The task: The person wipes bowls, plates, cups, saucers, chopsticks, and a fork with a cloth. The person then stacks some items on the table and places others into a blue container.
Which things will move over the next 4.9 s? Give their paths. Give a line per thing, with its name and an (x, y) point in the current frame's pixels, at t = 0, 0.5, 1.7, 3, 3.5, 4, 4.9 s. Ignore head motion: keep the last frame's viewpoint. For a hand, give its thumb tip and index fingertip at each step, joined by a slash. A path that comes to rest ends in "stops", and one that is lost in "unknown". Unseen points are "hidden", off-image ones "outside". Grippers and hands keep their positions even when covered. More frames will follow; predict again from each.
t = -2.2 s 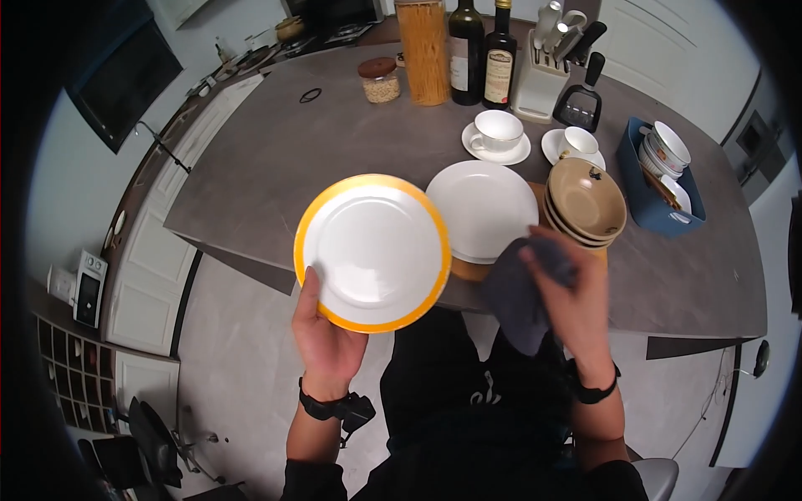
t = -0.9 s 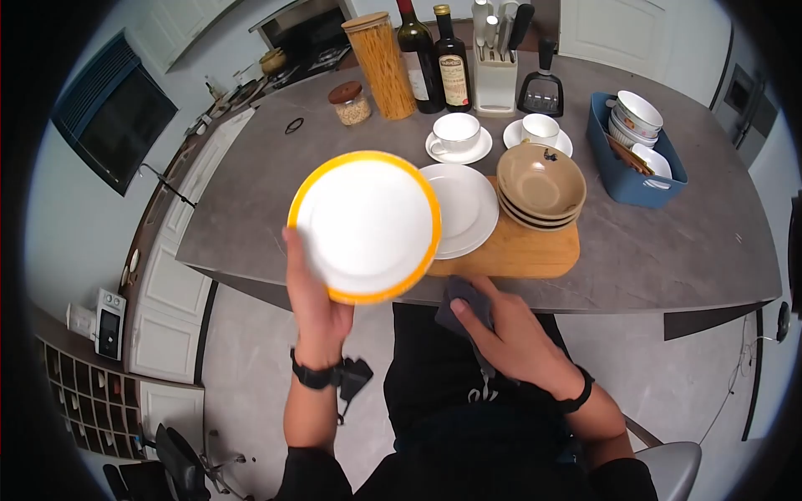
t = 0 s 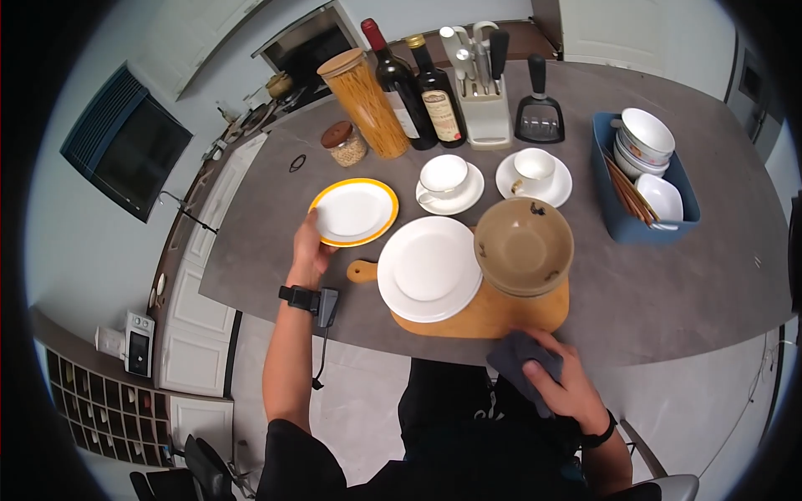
yellow-rimmed plate: (355, 212) (369, 211) (377, 208) stops
white plate: (430, 268) (430, 268) (403, 251) (374, 205) stops
white plate: hidden hidden (426, 267) (426, 267) (426, 267) (428, 267) (368, 195)
left hand: (314, 207)/(329, 208) (342, 211)/(339, 208) (369, 229)/(372, 226) (347, 201)/(334, 201) (352, 197)/(337, 197) (401, 255)/(384, 253) (339, 189)/(337, 192)
right hand: (525, 364)/(518, 328) (537, 363)/(528, 328) (541, 351)/(537, 327) stops

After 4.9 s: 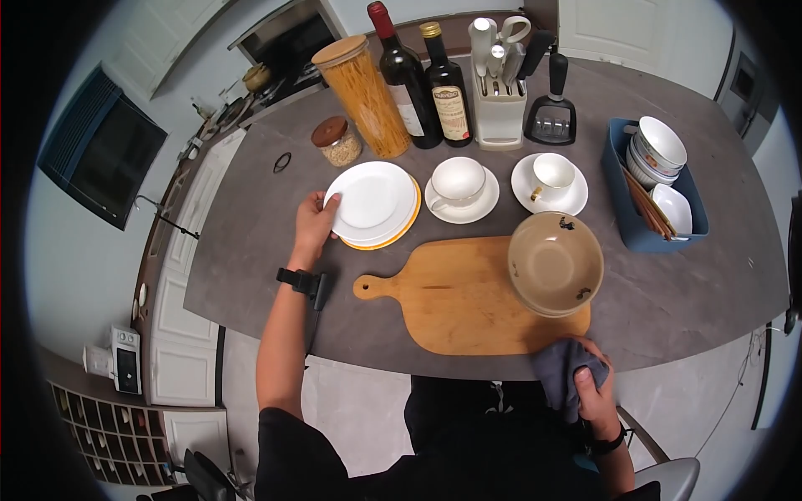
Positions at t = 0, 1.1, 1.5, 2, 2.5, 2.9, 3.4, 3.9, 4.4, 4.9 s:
dark gray cloth: (566, 373) (452, 328) stops
white plate: (370, 200) (378, 204) (376, 205) (373, 217) stops
brown bowl: (556, 261) (556, 261) (555, 262) (363, 193) (349, 198) (303, 236) stops
brown bowl: hidden hidden hidden (452, 326) (452, 326) (452, 326) (509, 289) (330, 188) (335, 197) (309, 227)
left hand: (337, 194)/(334, 197) (345, 205)/(334, 209) (342, 207)/(328, 207) (337, 190)/(358, 188) (338, 199)/(350, 193) (336, 206)/(327, 190) (516, 284)/(516, 264) (335, 191)/(340, 173) (330, 205)/(333, 193) (403, 234)/(398, 216)
right hand: (579, 371)/(565, 340) (549, 289)/(575, 249) (592, 259)/(599, 249) (417, 172)/(427, 167) (403, 188)/(406, 195) (440, 181)/(457, 173) (593, 257)/(593, 243) (397, 156)/(408, 157) (382, 175)/(398, 174) (484, 196)/(505, 182)

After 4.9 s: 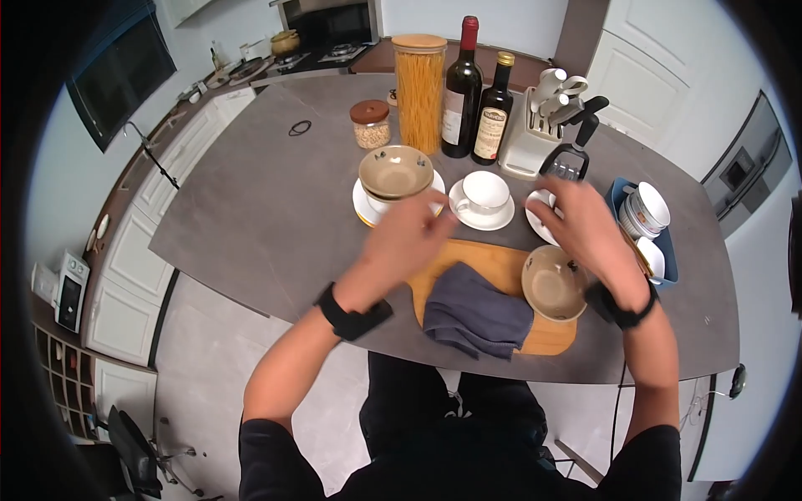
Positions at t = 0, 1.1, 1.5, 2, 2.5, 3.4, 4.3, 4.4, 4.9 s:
dark gray cloth: (475, 312) (475, 312) (475, 312) (475, 312) (519, 312) (620, 299) (517, 292) (510, 296) (581, 308)
brown bowl: (556, 282) (395, 161) stops
ribbed white teacup: (485, 193) (485, 193) (485, 193) (485, 193) (485, 193) (503, 193) (556, 291) (554, 287) (565, 287)
left hand: (452, 219)/(444, 204) (363, 166)/(364, 155) (363, 168)/(365, 158) (428, 251)/(411, 256) (498, 273)/(497, 268) (498, 212)/(501, 205) (539, 329)/(539, 320) (539, 323)/(540, 316) (552, 324)/(561, 313)
right hand: (532, 205)/(546, 200) (428, 161)/(432, 166) (427, 166)/(429, 164) (479, 269)/(488, 253) (521, 290)/(523, 283) (628, 309)/(607, 298) (570, 281)/(541, 272) (561, 290)/(531, 281) (603, 298)/(571, 286)

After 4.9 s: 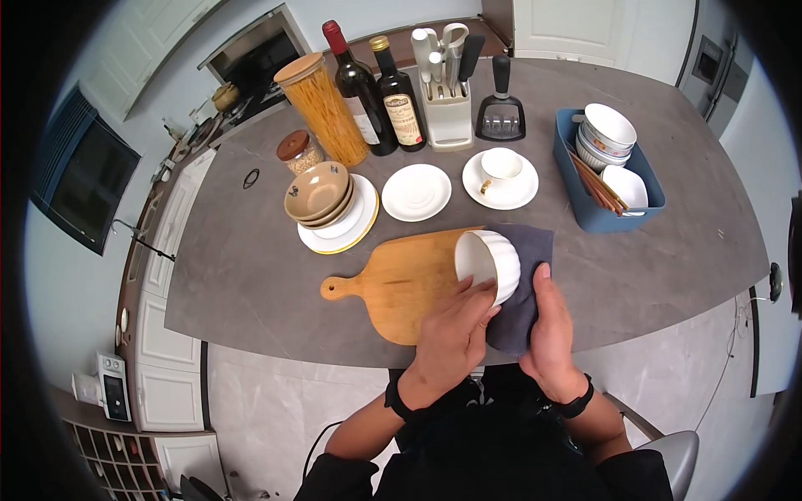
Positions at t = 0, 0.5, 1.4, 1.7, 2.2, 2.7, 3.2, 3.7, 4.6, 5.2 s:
dark gray cloth: (521, 282) (562, 291) (587, 302) (607, 271) (431, 260) (478, 267) (470, 328) (478, 231) (404, 285) (558, 323)
ribbed white teacup: (487, 266) (473, 247) (500, 253) stops
white saucer: (416, 193) (416, 193) (411, 181) (407, 177) (437, 318) (412, 257) (434, 247) (401, 292) (367, 260) (419, 182)
left hand: (493, 307)/(499, 292) (466, 280)/(477, 270) (410, 209)/(410, 210) (398, 205)/(398, 210) (430, 339)/(425, 335) (398, 325)/(392, 313) (429, 314)/(415, 277) (342, 300)/(387, 263) (320, 274)/(367, 242) (397, 176)/(406, 185)
right hand: (547, 263)/(508, 258) (618, 274)/(583, 256) (633, 293)/(606, 274) (643, 288)/(616, 250) (425, 284)/(423, 240) (483, 261)/(453, 259) (475, 283)/(444, 273) (456, 288)/(470, 222) (415, 351)/(398, 295) (630, 298)/(579, 276)

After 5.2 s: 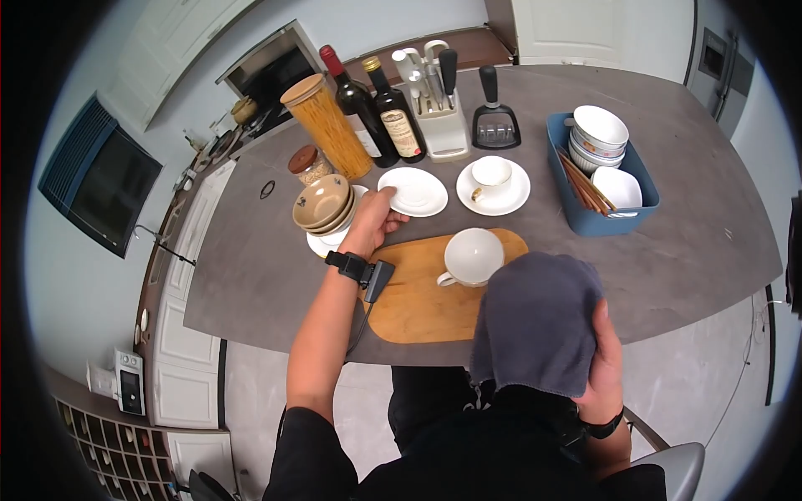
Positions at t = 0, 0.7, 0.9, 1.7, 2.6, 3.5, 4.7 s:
dark gray cloth: (535, 323) (577, 295) (572, 297) (573, 298) (571, 295) (488, 270) (549, 286)
ribbed white teacup: (474, 257) (474, 257) (474, 257) (420, 186) (413, 189) stops
white cup with gold handle: (491, 177) (491, 177) (491, 177) (491, 177) (497, 174) (491, 315) (430, 259)
left hand: (393, 187)/(403, 195) (401, 203)/(385, 182) (479, 255)/(461, 209) (422, 208)/(418, 161) (497, 197)/(501, 174) (476, 354)/(477, 339) (429, 287)/(432, 273)
right hand: (603, 298)/(554, 276) (616, 278)/(591, 266) (611, 279)/(588, 268) (607, 280)/(585, 269) (610, 277)/(585, 267) (513, 252)/(481, 264) (592, 278)/(560, 263)

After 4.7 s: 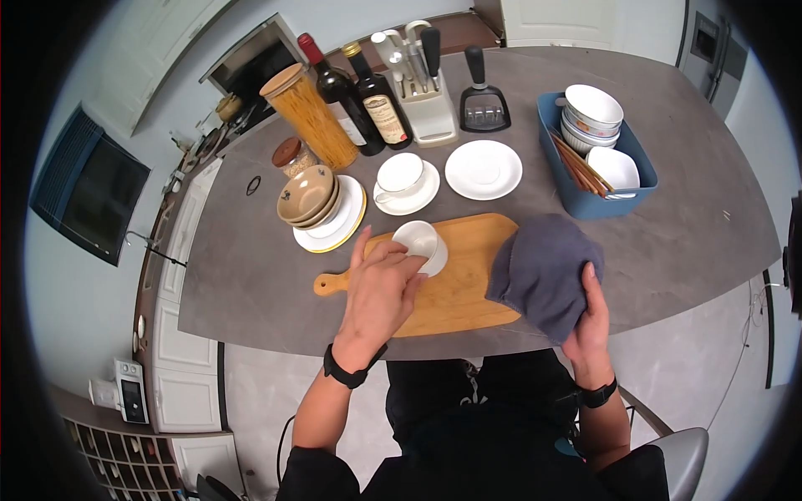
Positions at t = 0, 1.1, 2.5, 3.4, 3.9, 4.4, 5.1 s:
dark gray cloth: (546, 273) (563, 282) (458, 334) (551, 297) (527, 190) (525, 193) (573, 271)
white cup with gold handle: (420, 248) (414, 250) (414, 250) (414, 250) (414, 250) (416, 248) (477, 156)
white saucer: (484, 170) (493, 169) (496, 301) (481, 268) (483, 164) (478, 167) (490, 174)
left hand: (419, 278)/(422, 263) (511, 183)/(506, 188) (406, 304)/(464, 283) (421, 278)/(438, 244) (395, 274)/(381, 253) (400, 273)/(398, 275) (461, 168)/(458, 177)
right hand: (591, 263)/(556, 247) (600, 261)/(572, 250) (458, 405)/(421, 351) (528, 267)/(517, 261) (507, 161)/(518, 163) (513, 165)/(530, 170) (571, 262)/(580, 248)

